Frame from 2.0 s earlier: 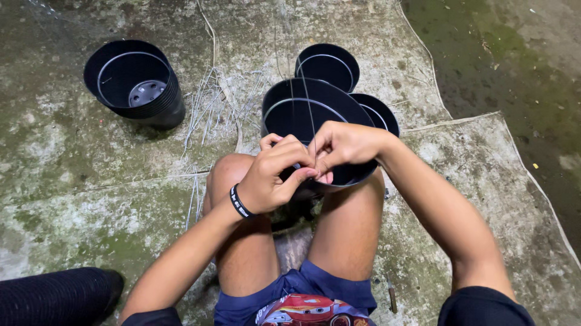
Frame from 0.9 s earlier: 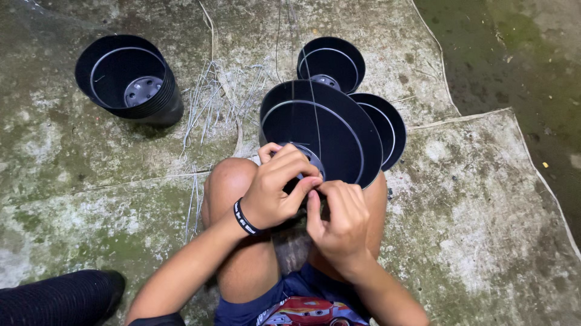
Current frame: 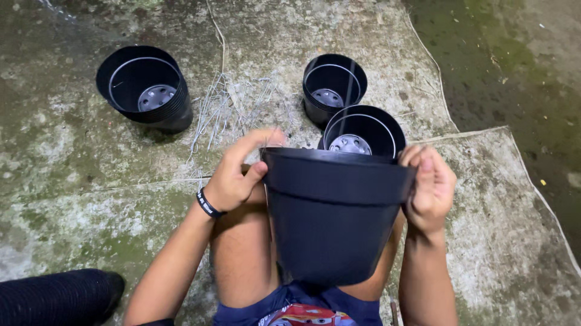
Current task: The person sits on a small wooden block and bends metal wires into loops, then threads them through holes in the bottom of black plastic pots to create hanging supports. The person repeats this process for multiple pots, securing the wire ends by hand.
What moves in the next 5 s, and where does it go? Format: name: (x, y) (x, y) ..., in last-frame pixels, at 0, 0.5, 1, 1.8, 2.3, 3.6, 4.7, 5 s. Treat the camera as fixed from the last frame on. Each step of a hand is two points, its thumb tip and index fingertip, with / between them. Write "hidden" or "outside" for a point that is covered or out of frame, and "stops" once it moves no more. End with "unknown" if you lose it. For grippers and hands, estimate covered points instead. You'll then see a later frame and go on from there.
black plastic pot: (334, 210) (319, 156) (319, 156) (321, 156) (322, 154) (322, 154) (320, 152) (328, 149)
metal wire hanger: (348, 95) (377, 94) (389, 105) (368, 90) (363, 91) (366, 90) (369, 95) (382, 87)
left hand: (267, 167)/(275, 139) (315, 190)/(299, 179) (328, 201)/(318, 189) (320, 197)/(317, 192) (320, 199)/(323, 195) (325, 183)/(321, 183) (326, 179)/(324, 177) (336, 183)/(333, 183)
right hand: (426, 162)/(413, 178) (407, 149)/(410, 136) (345, 173)/(342, 170) (333, 180)/(332, 178) (329, 178)/(332, 178) (328, 198)/(333, 187) (336, 192)/(337, 182) (331, 194)/(336, 186)

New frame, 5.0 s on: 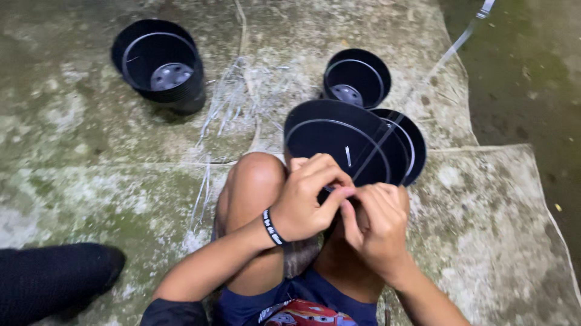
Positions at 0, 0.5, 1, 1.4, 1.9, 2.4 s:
black plastic pot: (345, 154) (350, 150) (354, 153) (354, 152) (341, 181) (333, 164)
metal wire hanger: (413, 95) (430, 81) (435, 92) (442, 88) (446, 103) hidden
left hand: (350, 191)/(346, 190) (357, 185)/(353, 183) (360, 189)/(356, 188) (360, 192)/(359, 191) (274, 186)/(281, 158) (339, 227)/(347, 215)
right hand: (341, 201)/(349, 194) (353, 195)/(356, 190) (355, 195)/(359, 191) (355, 196)/(359, 194) (377, 223)/(379, 228) (332, 241)/(343, 194)

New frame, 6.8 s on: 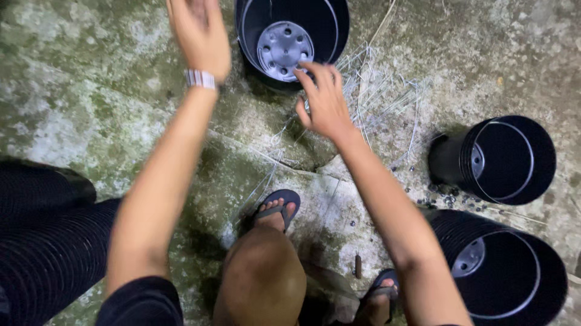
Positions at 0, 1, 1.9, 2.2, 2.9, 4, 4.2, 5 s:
metal wire hanger: (263, 181) (257, 182) (518, 251) (566, 291) (537, 318) (528, 306) (534, 297) (532, 281)
left hand: outside (250, 179)/(247, 171) (449, 199)/(451, 197) (477, 231)/(487, 232) (475, 214)/(476, 210) (442, 236)/(444, 225) (451, 218)/(451, 209) (462, 188)/(469, 179)
right hand: (294, 97)/(289, 60) (331, 240)/(336, 230) (462, 205)/(459, 191) (474, 231)/(472, 222) (464, 247)/(461, 231) (474, 230)/(479, 225) (452, 231)/(457, 221) (432, 248)/(433, 246)

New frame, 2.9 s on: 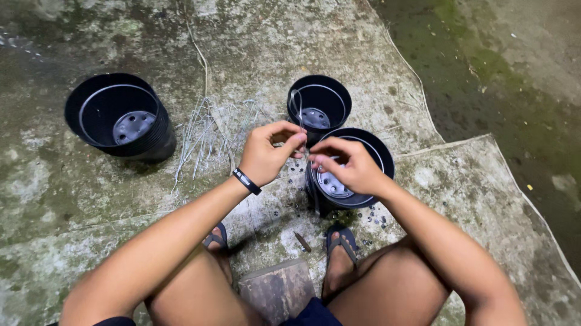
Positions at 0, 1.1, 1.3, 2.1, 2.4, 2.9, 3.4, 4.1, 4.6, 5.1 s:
metal wire hanger: (306, 149) (315, 151) (308, 143) (295, 135) (288, 126) (303, 119) (312, 116) (319, 116) stops
left hand: (302, 137)/(304, 135) (311, 167)/(308, 160) (305, 152)/(301, 147) (292, 130)/(291, 123) (287, 123)/(285, 112) (307, 147)/(306, 144) (310, 148)/(309, 140) (315, 169)/(311, 155) (302, 159)/(304, 150) (310, 157)/(307, 152)
right hand: (318, 161)/(313, 154) (319, 148)/(319, 144) (309, 158)/(308, 151) (311, 178)/(311, 177) (307, 180)/(310, 176) (310, 162)/(314, 162) (316, 157)/(317, 154) (320, 151)/(322, 149) stops

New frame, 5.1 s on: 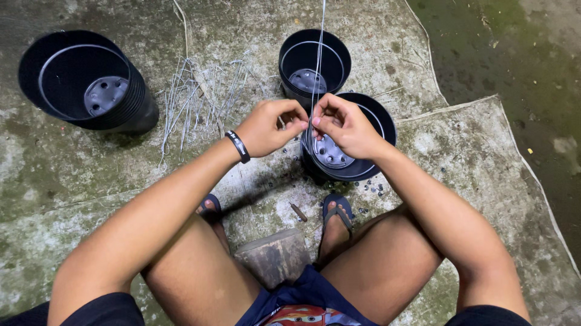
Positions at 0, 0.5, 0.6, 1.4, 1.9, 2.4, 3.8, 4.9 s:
metal wire hanger: (317, 80) (317, 81) (319, 81) (312, 77) (306, 80) (304, 78) (308, 86) (308, 96)
left hand: (305, 127)/(302, 121) (304, 133)/(301, 132) (303, 133)/(300, 131) (296, 127)/(294, 128) (305, 119)/(299, 118) (296, 114)/(291, 113) (307, 135)/(304, 120) (307, 134)/(306, 131)
right hand: (314, 121)/(317, 119) (311, 122)/(314, 119) (310, 122)/(313, 120) (314, 115)/(317, 113) (305, 130)/(307, 128) (320, 128)/(320, 123) (315, 118)/(312, 119) (315, 117)/(314, 114)

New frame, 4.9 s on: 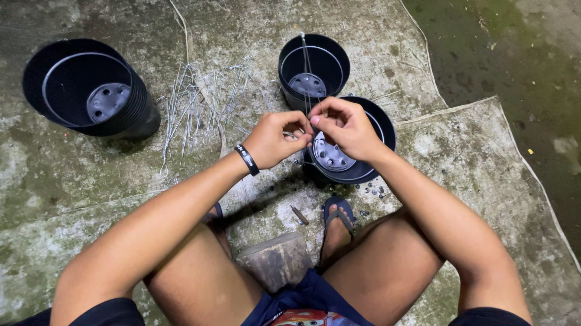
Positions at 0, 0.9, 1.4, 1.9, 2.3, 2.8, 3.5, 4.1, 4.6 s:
metal wire hanger: (308, 100) (315, 101) (309, 116) (310, 118) (310, 116) (310, 117) (307, 129) (300, 132) (299, 130)
left hand: (308, 138)/(306, 135) (307, 134)/(306, 128) (304, 124)/(303, 123) (311, 136)/(303, 113) (306, 129)/(303, 113) (303, 128)/(307, 113) (302, 127)/(308, 114) (303, 133)/(308, 121) (297, 130)/(302, 121)
right hand: (315, 121)/(313, 117) (317, 133)/(318, 140) (313, 141)/(308, 139) (317, 130)/(316, 129) (317, 124)/(316, 121) (314, 126)/(313, 128) (313, 133)/(311, 138) (309, 139)/(302, 136) (303, 146)/(306, 141)

